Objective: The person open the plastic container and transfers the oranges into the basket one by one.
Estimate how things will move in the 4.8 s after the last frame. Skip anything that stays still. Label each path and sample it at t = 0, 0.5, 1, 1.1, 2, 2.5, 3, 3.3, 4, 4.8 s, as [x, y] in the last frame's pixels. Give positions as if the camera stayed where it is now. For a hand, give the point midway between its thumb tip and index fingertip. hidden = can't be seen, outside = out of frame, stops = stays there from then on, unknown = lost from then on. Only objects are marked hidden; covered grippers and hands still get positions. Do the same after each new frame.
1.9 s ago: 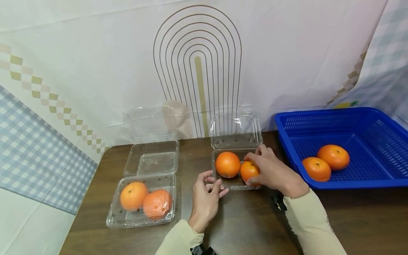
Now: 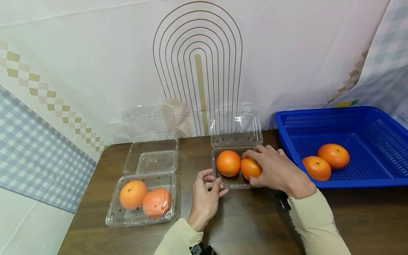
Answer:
orange: [252, 169] [254, 167] [258, 166] [258, 165] [269, 163] [276, 162] [283, 161] [287, 160] [299, 158] [312, 160]
right hand: [247, 169] [248, 167] [251, 166] [252, 165] [261, 163] [269, 161] [275, 160] [279, 159] [290, 157] [302, 155]

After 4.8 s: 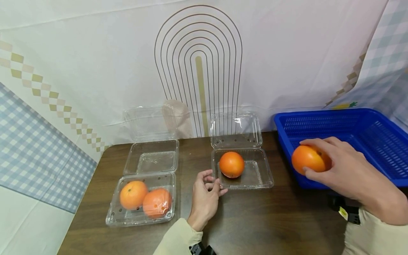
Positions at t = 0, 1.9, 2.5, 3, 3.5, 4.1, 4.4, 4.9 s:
orange: [310, 161] [319, 164] [320, 165] [320, 165] [318, 166] [328, 168] [333, 169] [342, 170]
right hand: [301, 157] [315, 159] [318, 159] [318, 161] [319, 163] [318, 159] [307, 154] [287, 151]

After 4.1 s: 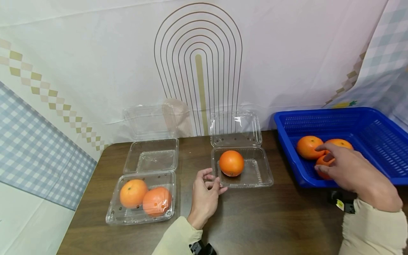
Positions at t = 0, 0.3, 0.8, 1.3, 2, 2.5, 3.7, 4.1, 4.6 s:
orange: [328, 167] [332, 168] [341, 168] stops
right hand: [317, 158] [307, 152] [286, 150] [271, 151] [252, 156] [242, 161] [230, 166] [232, 162] [236, 159]

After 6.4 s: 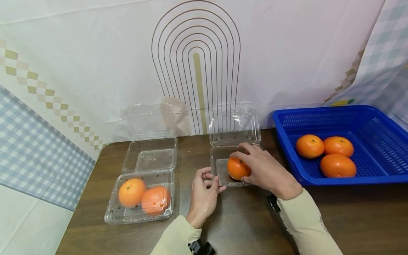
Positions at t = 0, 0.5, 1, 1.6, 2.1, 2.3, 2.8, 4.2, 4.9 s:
orange: [239, 167] [239, 166] [239, 166] [242, 164] [242, 164] [242, 164] [242, 164] [249, 162] [252, 161]
right hand: [237, 168] [234, 168] [235, 167] [237, 166] [237, 167] [238, 166] [238, 166] [244, 163] [247, 162]

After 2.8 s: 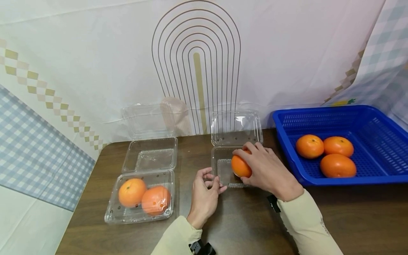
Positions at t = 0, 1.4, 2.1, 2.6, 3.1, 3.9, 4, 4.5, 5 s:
orange: [242, 164] [249, 162] [253, 161] [255, 161] [257, 160] [262, 159] [263, 158] [267, 157] [272, 156]
right hand: [238, 166] [244, 163] [247, 162] [250, 161] [252, 161] [256, 159] [258, 159] [261, 157] [265, 156]

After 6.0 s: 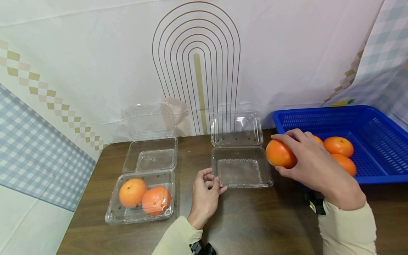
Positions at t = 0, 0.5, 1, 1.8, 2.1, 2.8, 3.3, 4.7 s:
orange: [281, 154] [287, 153] [291, 153] [298, 152] [301, 152] [307, 154] [312, 155] [317, 159]
right hand: [274, 153] [279, 152] [285, 151] [291, 150] [294, 150] [299, 152] [302, 153] [313, 155]

